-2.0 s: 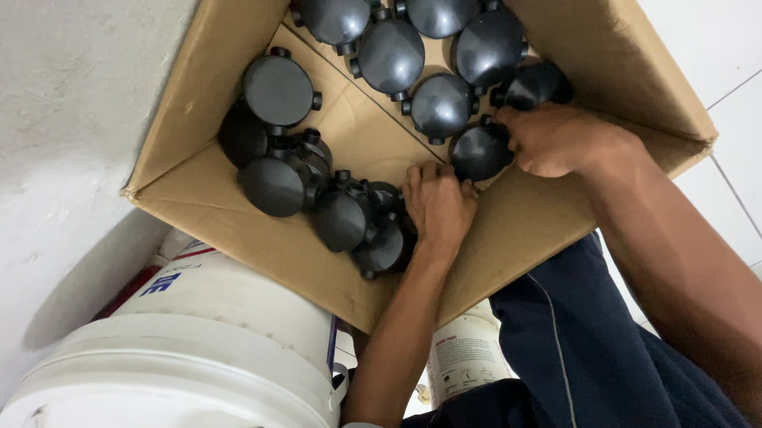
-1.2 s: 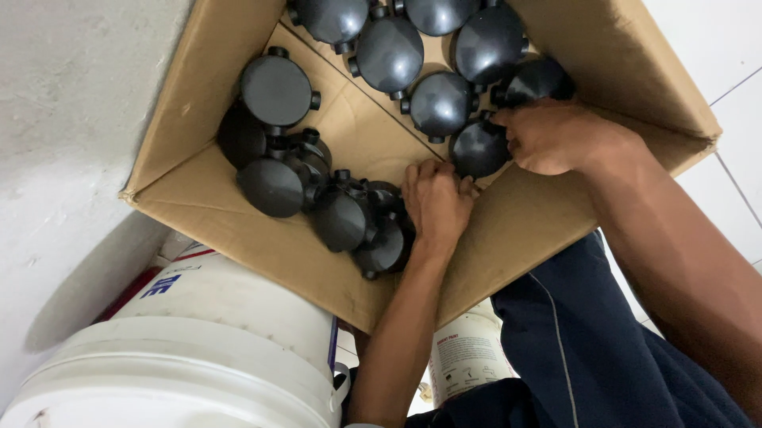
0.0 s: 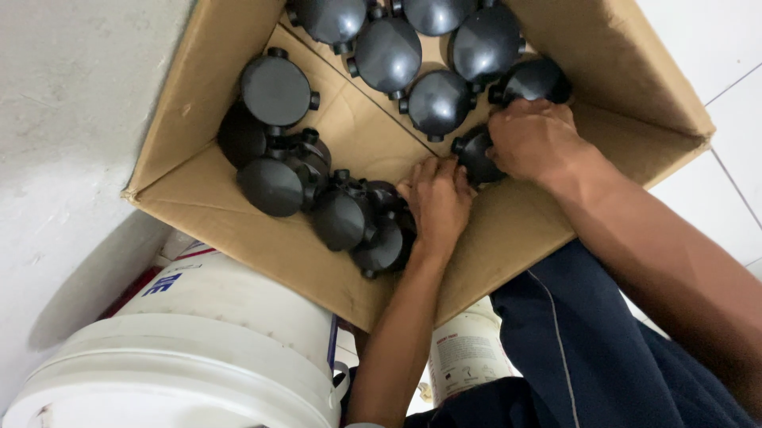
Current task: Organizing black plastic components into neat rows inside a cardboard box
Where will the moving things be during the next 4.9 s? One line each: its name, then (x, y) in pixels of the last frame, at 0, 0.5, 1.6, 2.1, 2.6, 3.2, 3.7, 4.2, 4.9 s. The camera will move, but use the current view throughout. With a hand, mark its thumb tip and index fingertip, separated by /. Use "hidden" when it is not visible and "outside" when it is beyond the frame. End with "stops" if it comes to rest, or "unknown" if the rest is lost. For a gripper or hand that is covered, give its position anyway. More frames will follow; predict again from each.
left hand: (459, 168)/(456, 161) (458, 193)/(450, 160) (455, 178)/(451, 155) (464, 174)/(454, 157) (466, 174)/(451, 157) (477, 185)/(456, 140) (470, 190)/(456, 154) (457, 197)/(455, 158) (459, 173)/(458, 166)
right hand: (500, 139)/(514, 140) (509, 143)/(522, 145) (532, 125)/(555, 91) (518, 148)/(530, 151) (540, 153)/(547, 153) (512, 146)/(525, 147) (501, 148)/(512, 150) (543, 135)/(548, 141) (519, 143)/(510, 115)

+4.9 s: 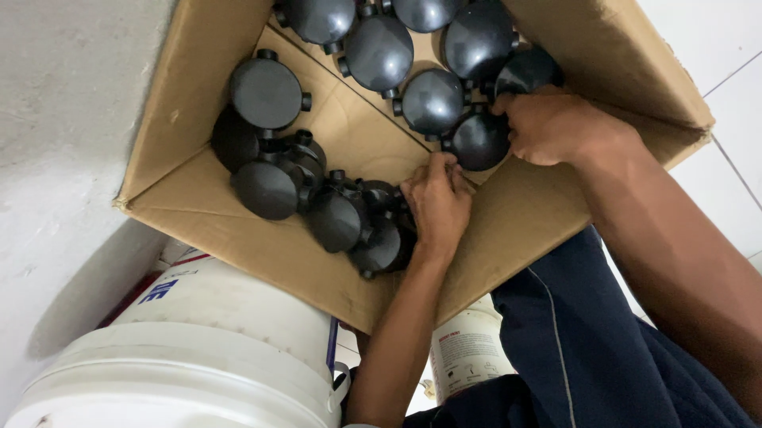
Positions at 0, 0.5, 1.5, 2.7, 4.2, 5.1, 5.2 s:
black round plastic junction box: (479, 140) (479, 139) (444, 153) stops
black round plastic junction box: (529, 77) (512, 87) stops
black round plastic junction box: (265, 93) (265, 93) (265, 93) (336, 122) (390, 165) (307, 134) (307, 134)
black round plastic junction box: (265, 190) (265, 190) (265, 190) (265, 190) (265, 190) (375, 103) (367, 102)
left hand: (455, 170)/(454, 163) (463, 176)/(455, 161) (308, 212)/(256, 204) (330, 175)/(281, 150) (384, 179)/(352, 154) (382, 134)/(346, 124) (373, 132)/(336, 122)
right hand: (513, 139)/(504, 110) (508, 142)/(517, 150) (346, 157)/(336, 122) (330, 128)/(329, 89) (428, 198)/(421, 165) (392, 130)/(383, 70) (383, 136)/(375, 61)

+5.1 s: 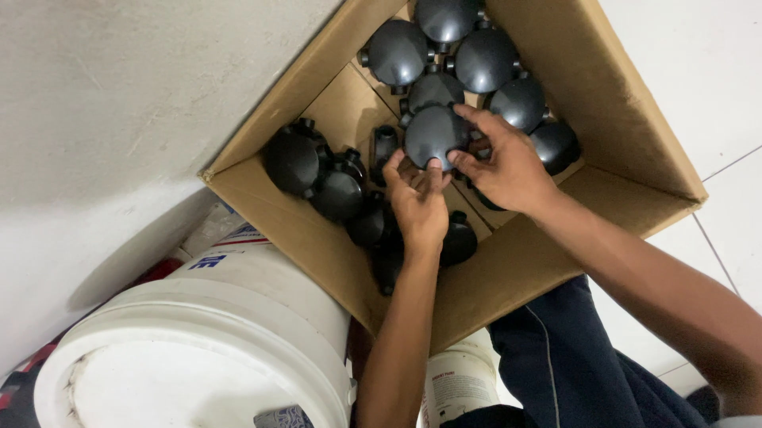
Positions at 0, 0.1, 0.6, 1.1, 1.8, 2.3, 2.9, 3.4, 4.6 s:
black round plastic junction box: (383, 152) (383, 152) (379, 150) (452, 112) (459, 109) stops
black round plastic junction box: (436, 137) (430, 135) (457, 125) (516, 117) (528, 124) stops
black round plastic junction box: (337, 195) (337, 195) (337, 195) (337, 195) (337, 195) (339, 176) (460, 59) (456, 29) (449, 46)
black round plastic junction box: (290, 162) (290, 162) (290, 162) (290, 162) (290, 162) (290, 162) (290, 162) (290, 162) (478, 191)
left hand: (435, 163)/(402, 151) (429, 160)/(396, 147) (398, 169)/(358, 141) (441, 130)/(411, 109) (359, 208)/(314, 209) (337, 211)/(317, 208) (425, 80)/(397, 68) (383, 109)/(360, 95) (466, 209)/(432, 178)
right hand: (451, 159)/(454, 111) (444, 162)/(450, 103) (465, 143)/(486, 99) (522, 135)/(554, 106) (373, 195)/(389, 159) (336, 197)/(350, 152) (448, 58)/(470, 31) (458, 35)/outside (499, 215)/(501, 151)

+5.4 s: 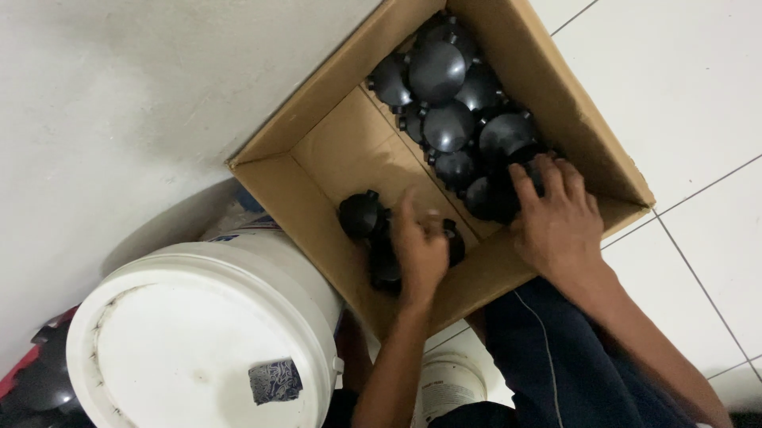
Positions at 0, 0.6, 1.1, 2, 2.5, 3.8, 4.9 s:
black round plastic junction box: (361, 215) (364, 182) (373, 160) (360, 125) stops
black round plastic junction box: hidden hidden hidden hidden (398, 229) (395, 212) (390, 156)
left hand: (431, 213)/(412, 186) (362, 202)/(346, 191) (368, 190)/(357, 173) (370, 157)/(352, 143) (355, 178)/(334, 165) (358, 207)/(344, 197) (383, 179)/(372, 164)
right hand: (521, 226)/(516, 168) (379, 196)/(384, 179) (394, 193)/(376, 182) (388, 174)/(370, 149) (394, 188)/(379, 164) (386, 214)/(397, 188) (406, 204)/(391, 173)

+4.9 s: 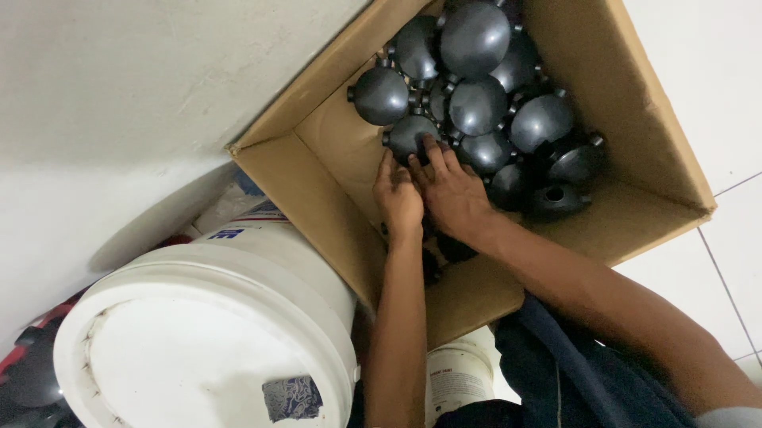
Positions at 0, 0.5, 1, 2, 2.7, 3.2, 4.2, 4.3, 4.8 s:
black round plastic junction box: hidden (414, 219) (400, 204) (348, 160) stops
black round plastic junction box: (457, 244) (457, 244) (459, 239) (433, 201) (441, 182) stops
black round plastic junction box: (430, 267) (430, 267) (430, 267) (430, 267) (430, 267) (429, 259) (469, 226) (470, 224) (472, 221)
left hand: (402, 165)/(390, 146) (397, 202)/(378, 182) (420, 226)/(385, 188) (427, 219)/(402, 199) (392, 230)/(378, 204) (400, 231)/(378, 216) (451, 240)/(433, 215) (450, 238)/(433, 212) (448, 245)/(439, 218)
right hand: (429, 194)/(414, 159) (442, 198)/(446, 198) (458, 221)/(447, 204) (468, 206)/(472, 199) (453, 219)/(460, 212) (440, 265)/(426, 237) (496, 236)/(500, 244) (503, 236)/(505, 243) (510, 186)/(519, 191)

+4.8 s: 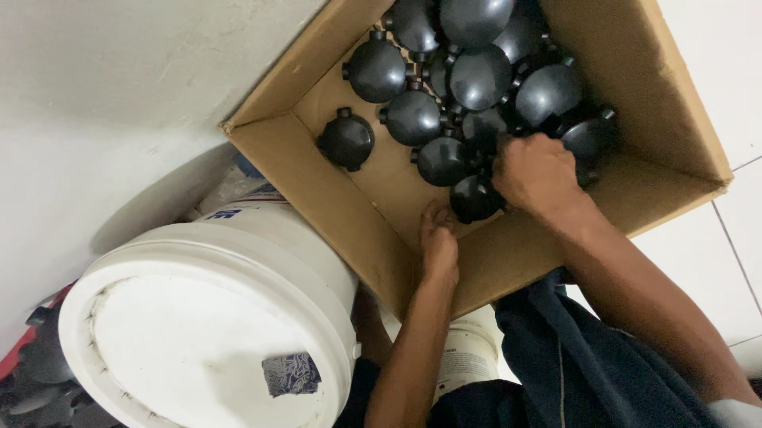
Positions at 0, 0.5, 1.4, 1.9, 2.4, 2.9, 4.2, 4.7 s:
black round plastic junction box: (585, 175) (553, 180) (410, 223) (411, 215) (411, 208) hidden hidden hidden
black round plastic junction box: (346, 139) (346, 139) (346, 139) (346, 139) (346, 139) (346, 139) (419, 145) (447, 147)
left hand: (449, 225)/(439, 198) (441, 226)/(433, 201) (411, 210)/(390, 204) (419, 214)/(391, 217) (422, 213)/(398, 217) (385, 174)/(342, 163) (442, 160)/(406, 121) (464, 174)/(438, 125)
right hand: (511, 162)/(521, 168) (567, 192)/(545, 175) (457, 235)/(456, 218) (462, 168)/(459, 159) (468, 174)/(463, 163) (422, 211)/(418, 209) (472, 211)/(466, 215) (487, 228)/(493, 218)

